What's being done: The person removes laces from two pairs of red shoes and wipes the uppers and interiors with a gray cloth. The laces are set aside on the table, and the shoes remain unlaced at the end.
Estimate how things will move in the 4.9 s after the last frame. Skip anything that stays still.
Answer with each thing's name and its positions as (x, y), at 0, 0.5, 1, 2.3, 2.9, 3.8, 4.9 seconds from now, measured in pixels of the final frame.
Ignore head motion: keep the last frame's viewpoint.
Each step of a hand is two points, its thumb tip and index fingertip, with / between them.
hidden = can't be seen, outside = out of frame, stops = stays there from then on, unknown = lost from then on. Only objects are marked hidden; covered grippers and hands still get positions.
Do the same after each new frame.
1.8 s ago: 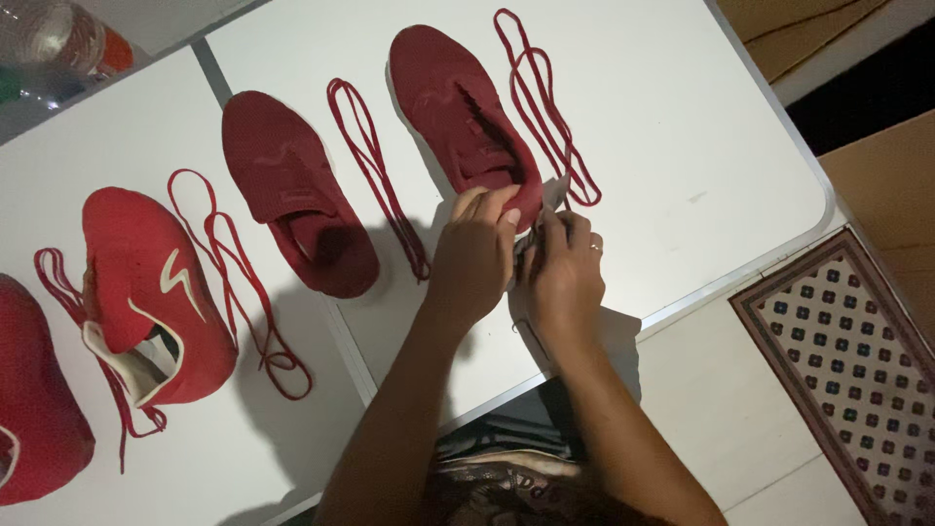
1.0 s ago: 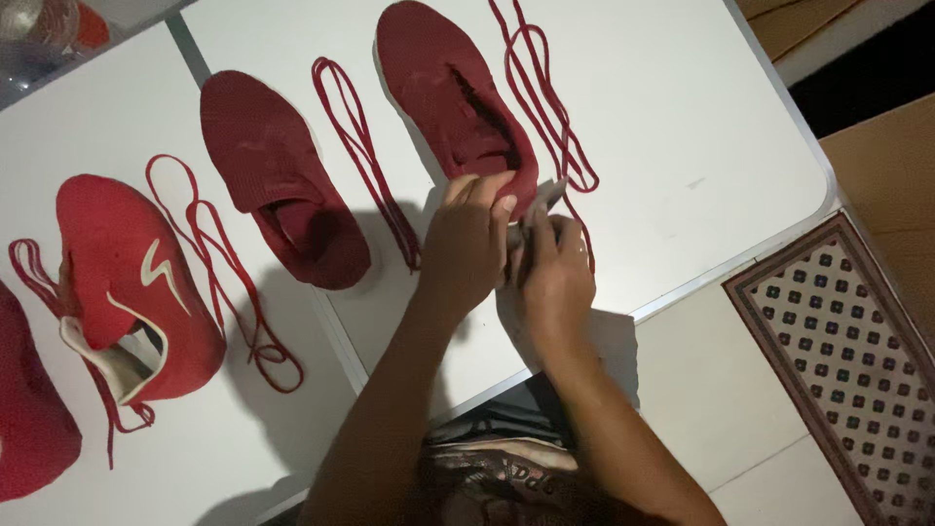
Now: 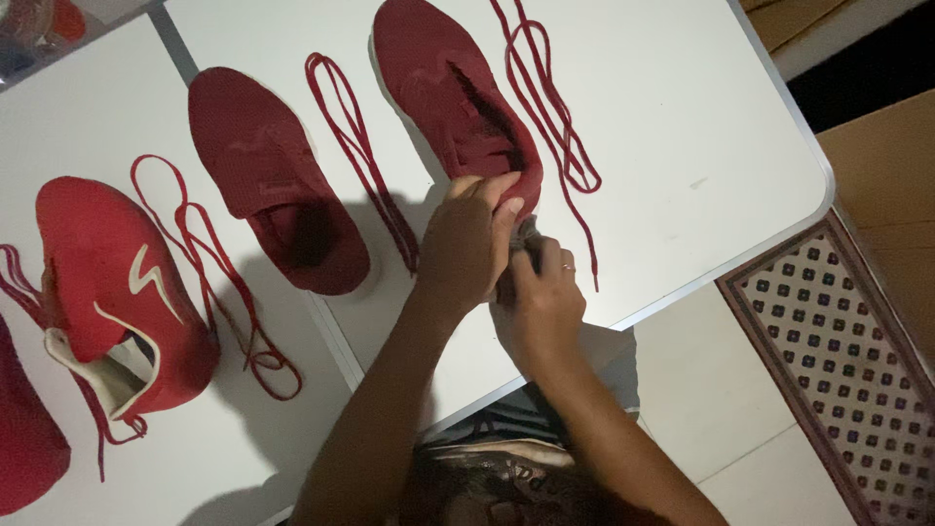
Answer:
gray cloth: (519, 256) (521, 251) (516, 258) (513, 244) (504, 256) (475, 275) (524, 212)
right hand: (504, 281)/(510, 257) (508, 259)/(523, 224) (516, 266)/(526, 237) (499, 265)/(531, 208) (495, 274)/(506, 223) (483, 284)/(487, 240) (534, 237)/(541, 181)

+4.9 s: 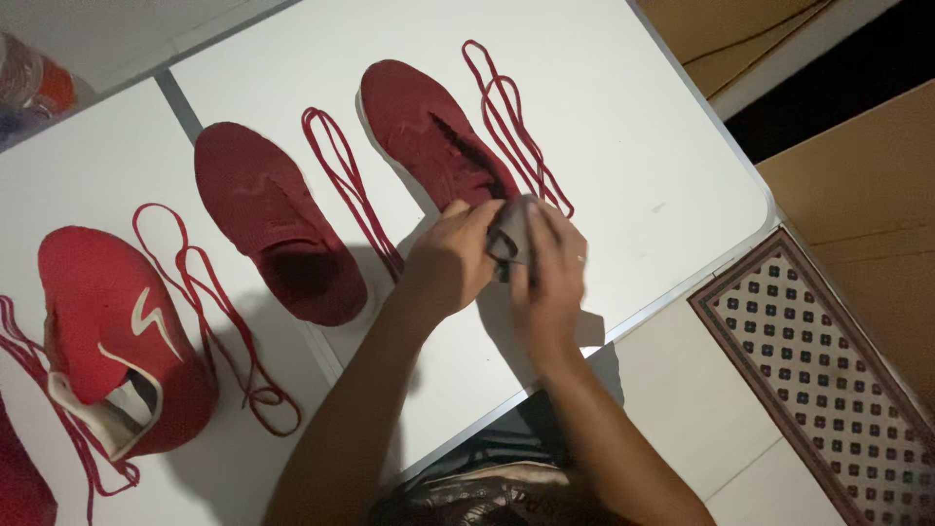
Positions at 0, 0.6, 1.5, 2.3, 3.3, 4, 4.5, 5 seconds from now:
gray cloth: (510, 237) (512, 257) (518, 254) (506, 258) (499, 268) (511, 253) (501, 260) (503, 261)
left hand: (496, 235)/(496, 208) (499, 222)/(491, 201) stops
right hand: (520, 259)/(524, 208) (522, 279)/(530, 230) (520, 232)/(520, 197) (511, 252)/(517, 215) (503, 258)/(516, 210) (514, 234)/(522, 192) (499, 258)/(514, 207) (507, 259)/(519, 206)

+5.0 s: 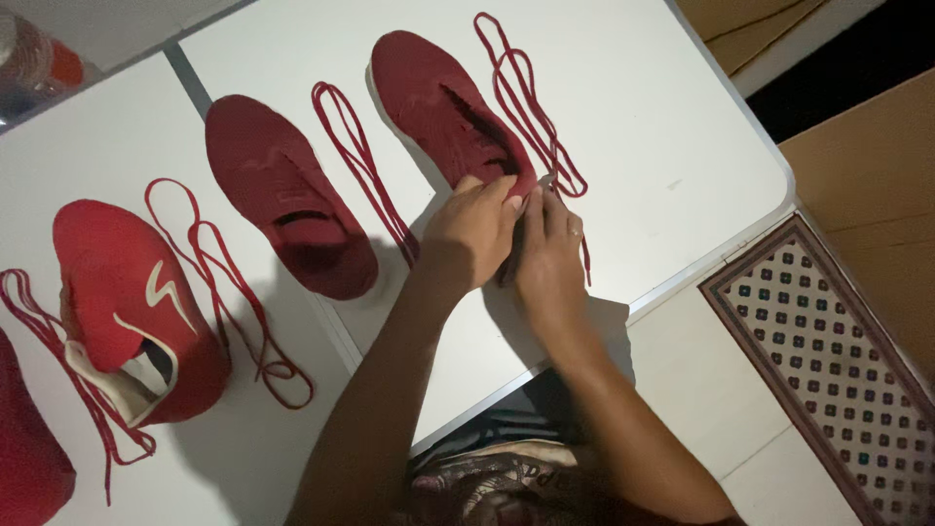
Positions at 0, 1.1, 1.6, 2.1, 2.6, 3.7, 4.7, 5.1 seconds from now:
gray cloth: (516, 245) (503, 272) (522, 255) (524, 249) (501, 264) (517, 249) (538, 256) (541, 189)
left hand: (513, 200)/(506, 183) (513, 199)/(508, 182) (511, 199)/(506, 190) (511, 198)/(508, 182) (510, 200)/(507, 186) (510, 204)/(505, 191) (514, 199)/(509, 195) (516, 185)/(521, 209)
right hand: (519, 244)/(533, 189) (508, 249)/(522, 198) (525, 215)/(524, 179) (533, 243)/(539, 206) (498, 262)/(519, 210) (492, 265)/(533, 221) (534, 256)/(544, 222) (493, 253)/(499, 206)

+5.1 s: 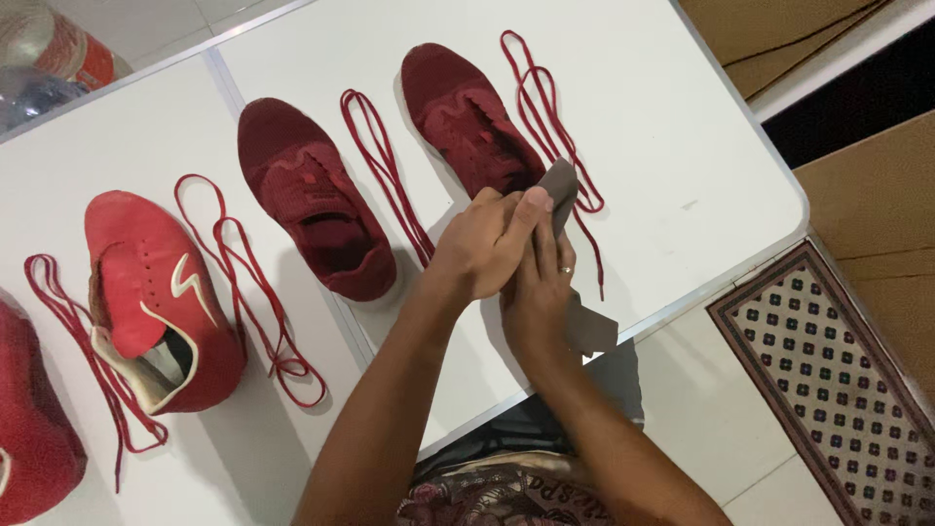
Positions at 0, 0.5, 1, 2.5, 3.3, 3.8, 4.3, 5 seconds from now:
gray cloth: (558, 197) (527, 254) (562, 195) (548, 233) (536, 259) (576, 322) (554, 236) (546, 239)
left hand: (536, 190)/(539, 216) (534, 183)/(523, 225) (538, 179)/(531, 215) (547, 188)/(529, 221) (544, 183)/(524, 223) (558, 198)/(522, 220) (551, 186)/(526, 224) (551, 188)/(516, 225)
right hand: (510, 258)/(518, 212) (514, 290)/(529, 235) (517, 249)/(545, 200) (558, 233)/(563, 198) (544, 258)/(559, 249) (499, 240)/(548, 197) (528, 244)/(566, 219) (527, 247)/(554, 232)

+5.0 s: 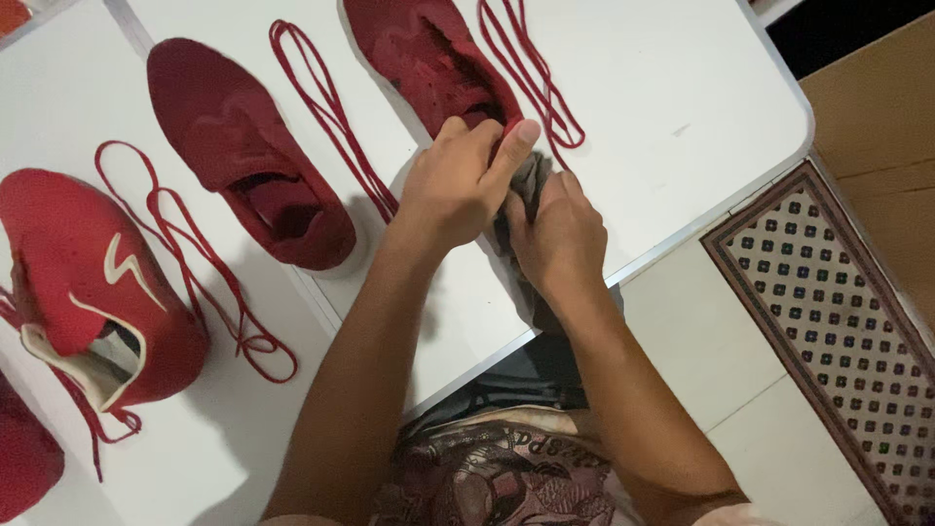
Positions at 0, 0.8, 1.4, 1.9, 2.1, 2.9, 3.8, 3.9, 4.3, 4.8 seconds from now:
gray cloth: (526, 190) (560, 248) (662, 251) (649, 227) (652, 218) (637, 197) (640, 202) (640, 201) (664, 178) (635, 197)
dark red shoelace: (530, 73) (530, 73) (527, 70) (518, 82) (525, 89) (532, 64) (525, 62) (526, 61) (539, 58) (518, 56)
left hand: (526, 132)/(490, 177) (541, 169)/(544, 148) (641, 178)/(634, 179) (658, 177)/(664, 176) (673, 165)/(659, 172) (642, 123)/(632, 124) (650, 113)/(646, 110) (652, 90)/(644, 91) (642, 103)/(647, 96) (643, 95)/(635, 87)
right hand: (505, 201)/(535, 181) (557, 261)/(564, 239) (720, 224)/(686, 208) (684, 193)/(665, 183) (686, 187)/(662, 178) (642, 164)/(624, 166) (652, 165)/(636, 172) (650, 167)/(631, 172) (697, 154)/(662, 138) (639, 159)/(632, 153)

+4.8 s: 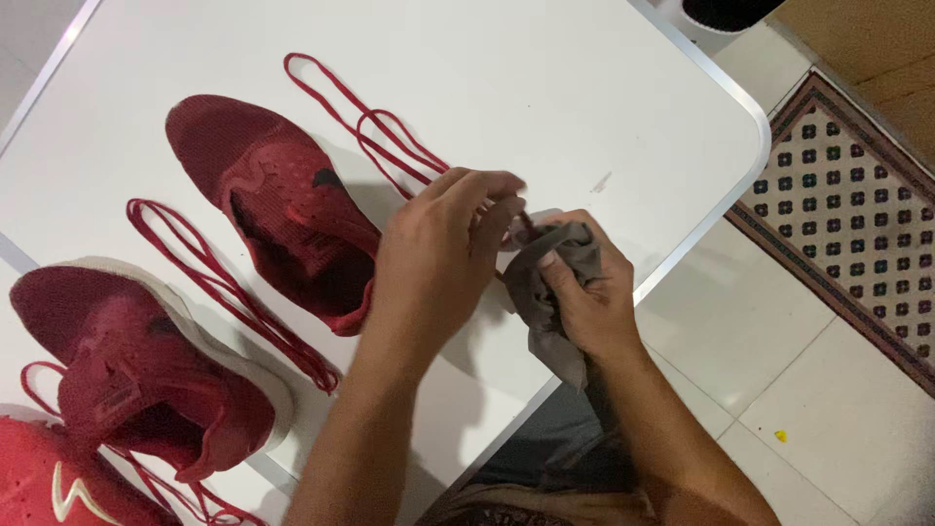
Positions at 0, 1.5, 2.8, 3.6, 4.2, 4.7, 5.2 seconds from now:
gray cloth: (549, 292) (504, 314) (360, 394) (223, 465) outside outside outside
bright red shoe with white logo: (61, 479) (61, 479) (61, 479) (61, 479) (61, 479) outside outside
left hand: (510, 201)/(504, 184) (339, 165)/(308, 143) (336, 428)/(313, 393) (113, 469)/(79, 441) outside outside outside
right hand: (542, 249)/(536, 237) (527, 334)/(529, 276) (367, 406)/(361, 374) (235, 476)/(202, 440) outside outside outside

